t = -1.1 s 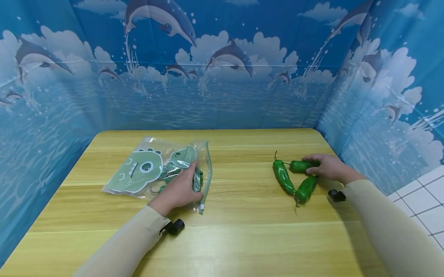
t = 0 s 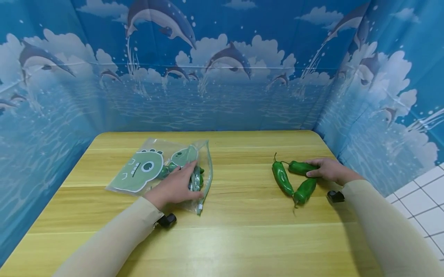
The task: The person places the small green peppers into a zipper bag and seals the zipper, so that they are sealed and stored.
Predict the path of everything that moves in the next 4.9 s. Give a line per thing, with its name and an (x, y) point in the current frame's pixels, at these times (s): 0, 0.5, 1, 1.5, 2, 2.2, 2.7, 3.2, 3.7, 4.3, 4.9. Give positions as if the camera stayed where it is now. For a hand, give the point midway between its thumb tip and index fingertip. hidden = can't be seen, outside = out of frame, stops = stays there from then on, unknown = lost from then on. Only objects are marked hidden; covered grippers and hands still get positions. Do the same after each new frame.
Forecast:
small green pepper: (300, 168) (300, 168) (301, 168) (301, 169) (301, 169) (301, 169) (303, 168) (287, 151) (233, 163) (221, 164) (213, 166)
right hand: (312, 168) (312, 168) (313, 168) (312, 169) (313, 169) (313, 169) (313, 167) (296, 151) (244, 162) (232, 162) (224, 163)

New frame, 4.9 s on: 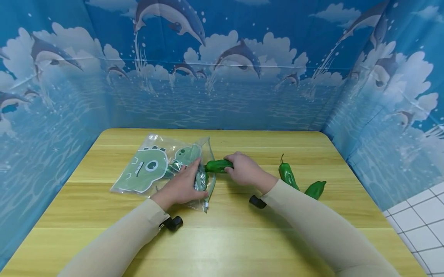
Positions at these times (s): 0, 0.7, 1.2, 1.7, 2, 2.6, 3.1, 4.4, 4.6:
small green pepper: (219, 166) (213, 167) (213, 169) (213, 170) (211, 170) (210, 170) (210, 170) stops
right hand: (230, 163) (223, 165) (225, 167) (225, 169) (223, 169) (221, 169) (223, 170) (219, 169) (219, 169)

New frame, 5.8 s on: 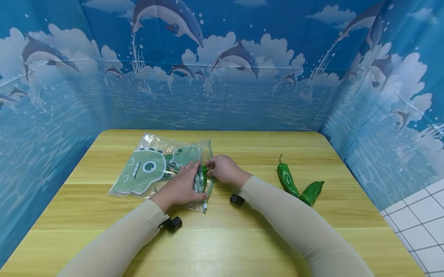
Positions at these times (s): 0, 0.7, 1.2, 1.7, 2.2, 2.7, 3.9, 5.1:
right hand: (213, 170) (210, 172) (212, 170) (218, 165) (241, 158) (273, 161) (315, 182) (316, 192)

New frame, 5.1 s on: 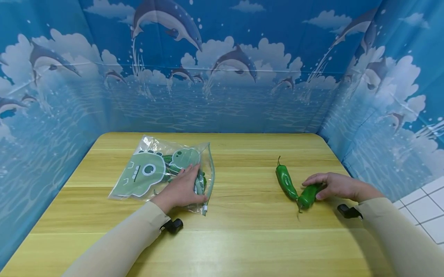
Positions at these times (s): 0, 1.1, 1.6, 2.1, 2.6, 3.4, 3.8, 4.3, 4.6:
small green pepper: (309, 195) (310, 196) (310, 196) (309, 196) (310, 196) (310, 197) (314, 197) (315, 190) (305, 183)
right hand: (315, 192) (315, 193) (315, 194) (315, 193) (315, 193) (315, 193) (318, 194) (320, 188) (309, 180)

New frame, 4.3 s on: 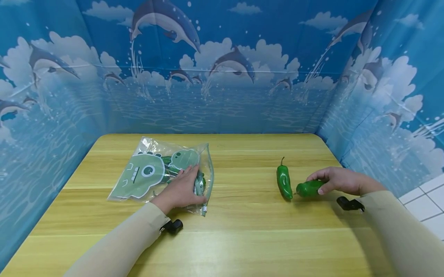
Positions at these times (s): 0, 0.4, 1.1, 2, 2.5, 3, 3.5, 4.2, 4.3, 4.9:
small green pepper: (312, 188) (301, 180) (265, 168) (237, 168) (229, 168) (223, 169) (216, 170) (212, 170) stops
right hand: (318, 188) (308, 180) (276, 168) (249, 167) (240, 166) (233, 168) (227, 168) (222, 168) stops

